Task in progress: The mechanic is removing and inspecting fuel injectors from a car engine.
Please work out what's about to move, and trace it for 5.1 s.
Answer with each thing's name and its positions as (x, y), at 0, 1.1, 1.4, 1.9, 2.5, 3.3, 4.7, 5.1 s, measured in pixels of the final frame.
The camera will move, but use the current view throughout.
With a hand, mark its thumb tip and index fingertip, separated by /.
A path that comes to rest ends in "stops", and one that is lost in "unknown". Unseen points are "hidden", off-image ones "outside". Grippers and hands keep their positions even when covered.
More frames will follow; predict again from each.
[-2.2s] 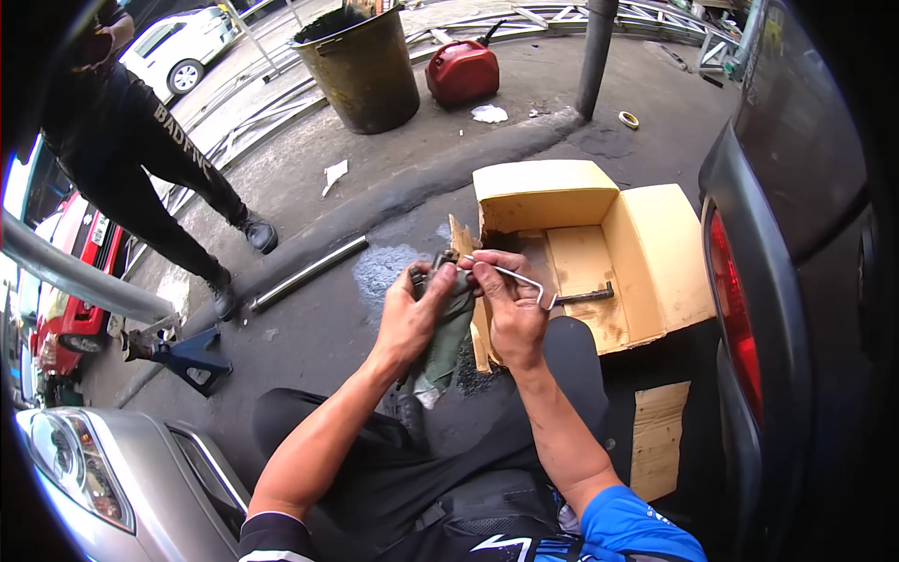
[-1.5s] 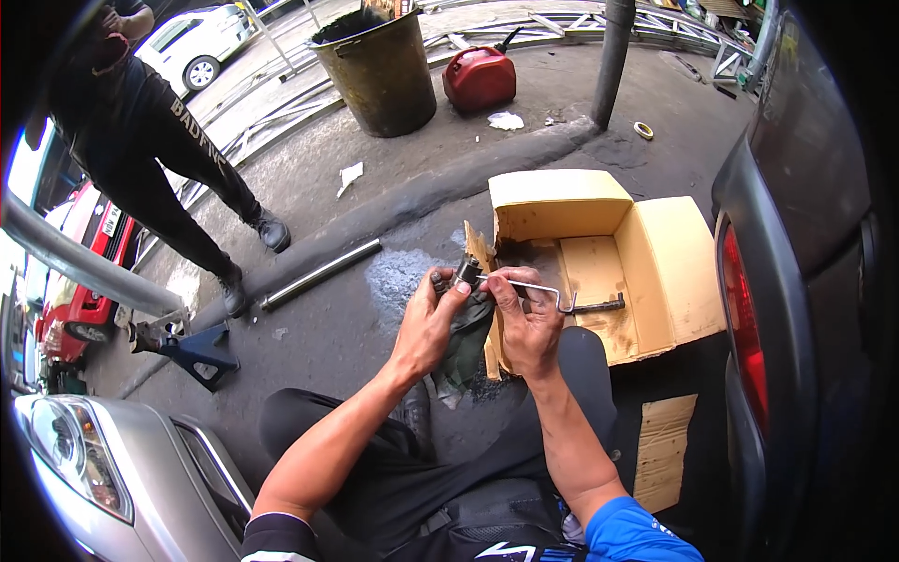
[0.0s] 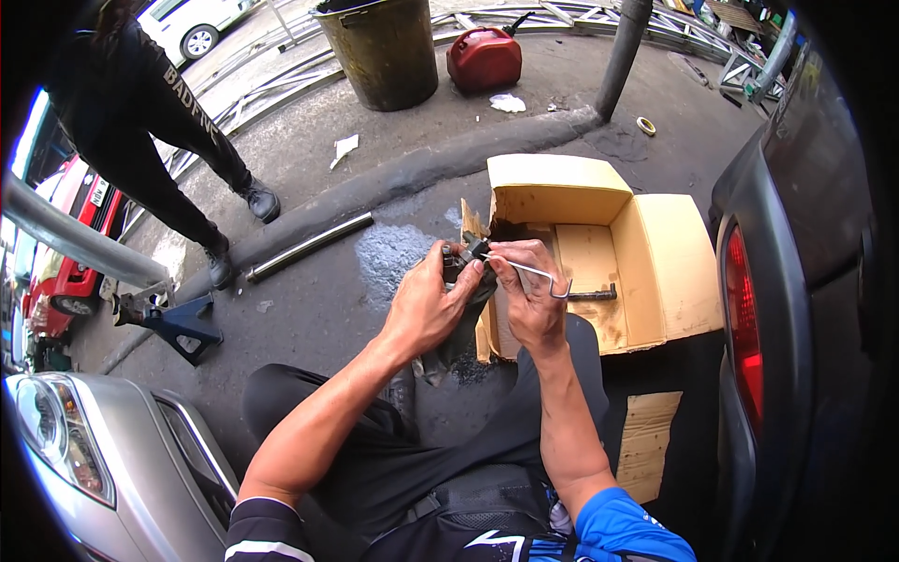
bent metal hook tool: (531, 270) (538, 264) (529, 271) (533, 275) (539, 264) (543, 258) (530, 310) (534, 302)
dark metal fuel injector: (473, 251) (463, 250) (467, 253) (466, 263) (463, 264) (467, 262) (437, 307) (434, 302)
dirty gray-green rag: (458, 330) (450, 323) (456, 323) (454, 320) (450, 328) (456, 326) (447, 346) (442, 345)
left hand: (478, 265)/(455, 253) (462, 256)/(450, 259) (465, 262)/(450, 260) (462, 247)/(457, 265) (449, 244)/(449, 279) (453, 256)/(452, 268) (431, 261)/(447, 297) (435, 258)/(451, 304)
right hand: (495, 259)/(497, 252) (504, 250)/(499, 245) (493, 258)/(492, 252) (494, 264)/(493, 259) (501, 257)/(491, 254) (514, 249)/(499, 249) (485, 298)/(487, 291) (490, 294)/(487, 290)

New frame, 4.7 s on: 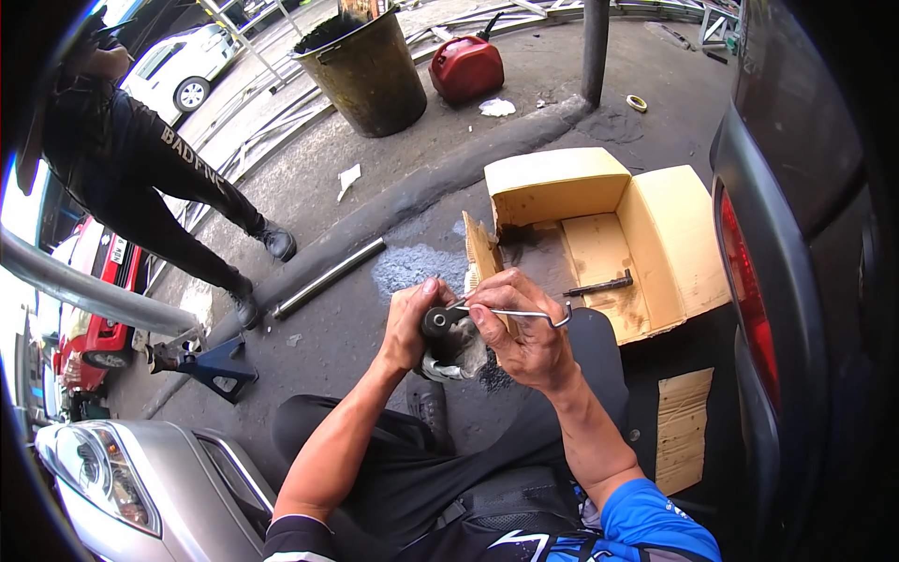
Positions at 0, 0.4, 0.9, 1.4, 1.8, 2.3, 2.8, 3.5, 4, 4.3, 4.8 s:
bent metal hook tool: (520, 313) (522, 305) (516, 311) (511, 312) (512, 312) (512, 312) (506, 321) (506, 318) (506, 316) (507, 315) (504, 326)
dark metal fuel injector: (440, 322) (437, 317) (433, 314) (439, 317) (445, 315) (445, 312) (445, 309) (429, 306) (438, 304) stops

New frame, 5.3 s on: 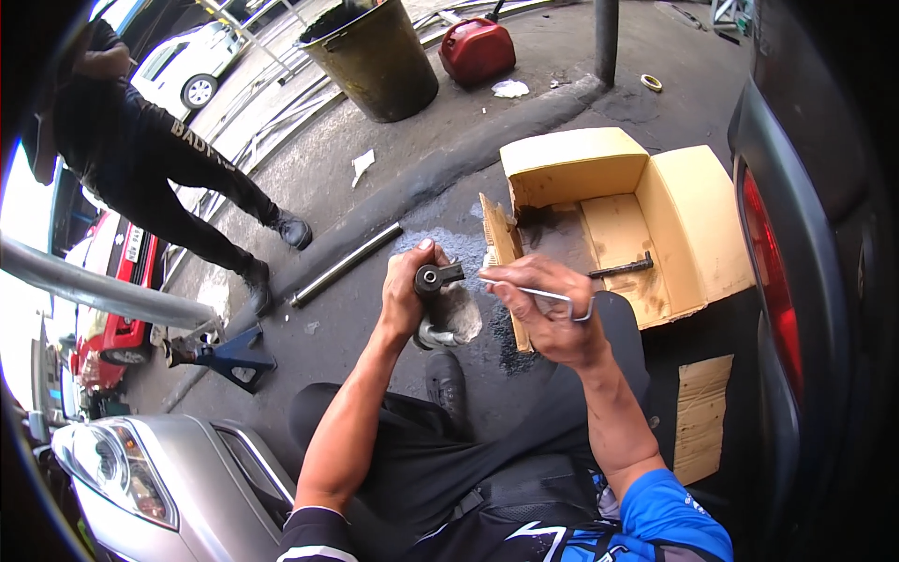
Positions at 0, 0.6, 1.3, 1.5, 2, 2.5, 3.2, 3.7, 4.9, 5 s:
bent metal hook tool: (541, 294) (520, 297) (522, 310) (519, 313) (477, 294) (538, 275) (654, 272) hidden hidden hidden
dark metal fuel injector: (431, 278) (453, 302) (441, 302) (436, 303) (447, 285) (493, 285) (642, 279) (635, 287) stops
dirty gray-green rag: (448, 322) (462, 338) (454, 341) (453, 344) (445, 333) (473, 356) (421, 358) (420, 360) (427, 363) (429, 361)
left hand: (423, 239)/(441, 278) (440, 258)/(449, 289) (434, 257)/(447, 292) (432, 260)/(440, 289) (424, 243)/(461, 258) (484, 344)/(483, 306) (452, 334)/(428, 321) (447, 337)/(422, 326) (452, 344)/(426, 331) (455, 341)/(428, 328)
right hand: (500, 289)/(492, 274) (476, 290)/(474, 283) (487, 285)/(466, 282) (481, 291)/(461, 284) (452, 298)/(457, 255) (506, 254)/(510, 244) (649, 255)/(646, 275) (649, 273)/(644, 290) (650, 262)/(654, 271) (637, 259)/(645, 272)

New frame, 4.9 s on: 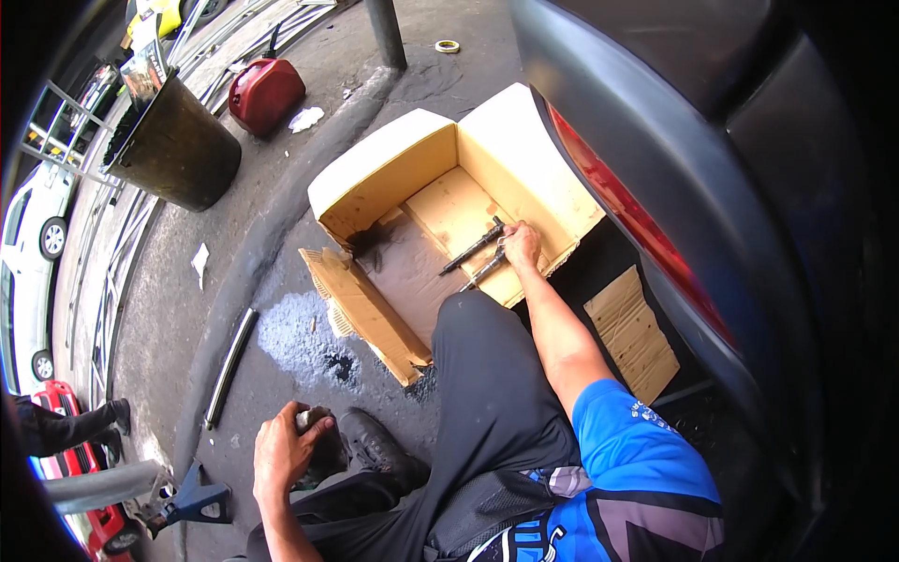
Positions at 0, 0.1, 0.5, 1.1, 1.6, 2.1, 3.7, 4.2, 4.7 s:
bent metal hook tool: hidden hidden hidden (429, 274) (420, 395) (435, 390) (397, 377) (399, 387) (421, 370)
dark metal fuel injector: (472, 249) (472, 249) (468, 253) (369, 272) (341, 383) (342, 401) (356, 408) (355, 403) (330, 395)
dirty gray-green rag: (322, 448) (322, 447) (327, 451) (359, 406) (384, 424) (390, 410) (393, 414) (389, 413) (371, 403)
left hand: (331, 421)/(306, 418) (332, 419)/(306, 415) (336, 424)/(312, 419) (350, 358)/(346, 339) (386, 387)/(361, 353) (379, 388)/(360, 377) (382, 396)/(360, 375) (376, 393)/(356, 372) (362, 379)/(344, 368)
right hand: (505, 223)/(513, 229) (490, 226)/(504, 234) (490, 226)/(496, 233) (407, 259)/(410, 247) (382, 388)/(378, 371) (385, 385)/(373, 362) (357, 395)/(359, 387) (354, 397)/(359, 393) (369, 372)/(357, 363)

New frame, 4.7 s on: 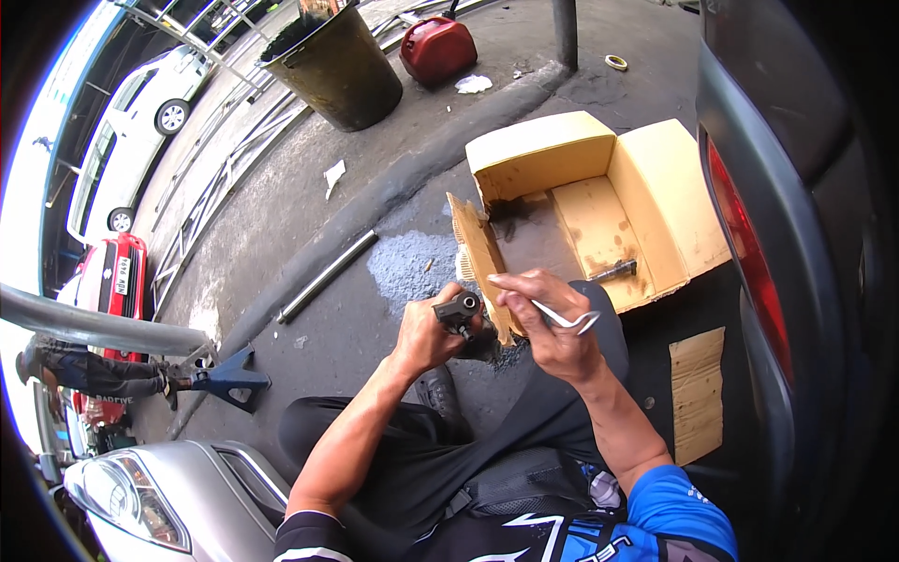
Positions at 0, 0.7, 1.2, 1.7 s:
bent metal hook tool: (553, 315) (565, 256) hidden hidden
dark metal fuel injector: (459, 311) (509, 266) (590, 259) (605, 274)
dirty gray-green rag: (475, 341) (435, 334) (422, 350) (427, 352)
left hand: (477, 317)/(465, 302) (447, 285)/(426, 257) (435, 307)/(419, 296) (442, 310)/(424, 299)
right hand: (508, 301)/(502, 289) (543, 240)/(547, 229) (621, 237)/(621, 247) (629, 266)/(628, 272)

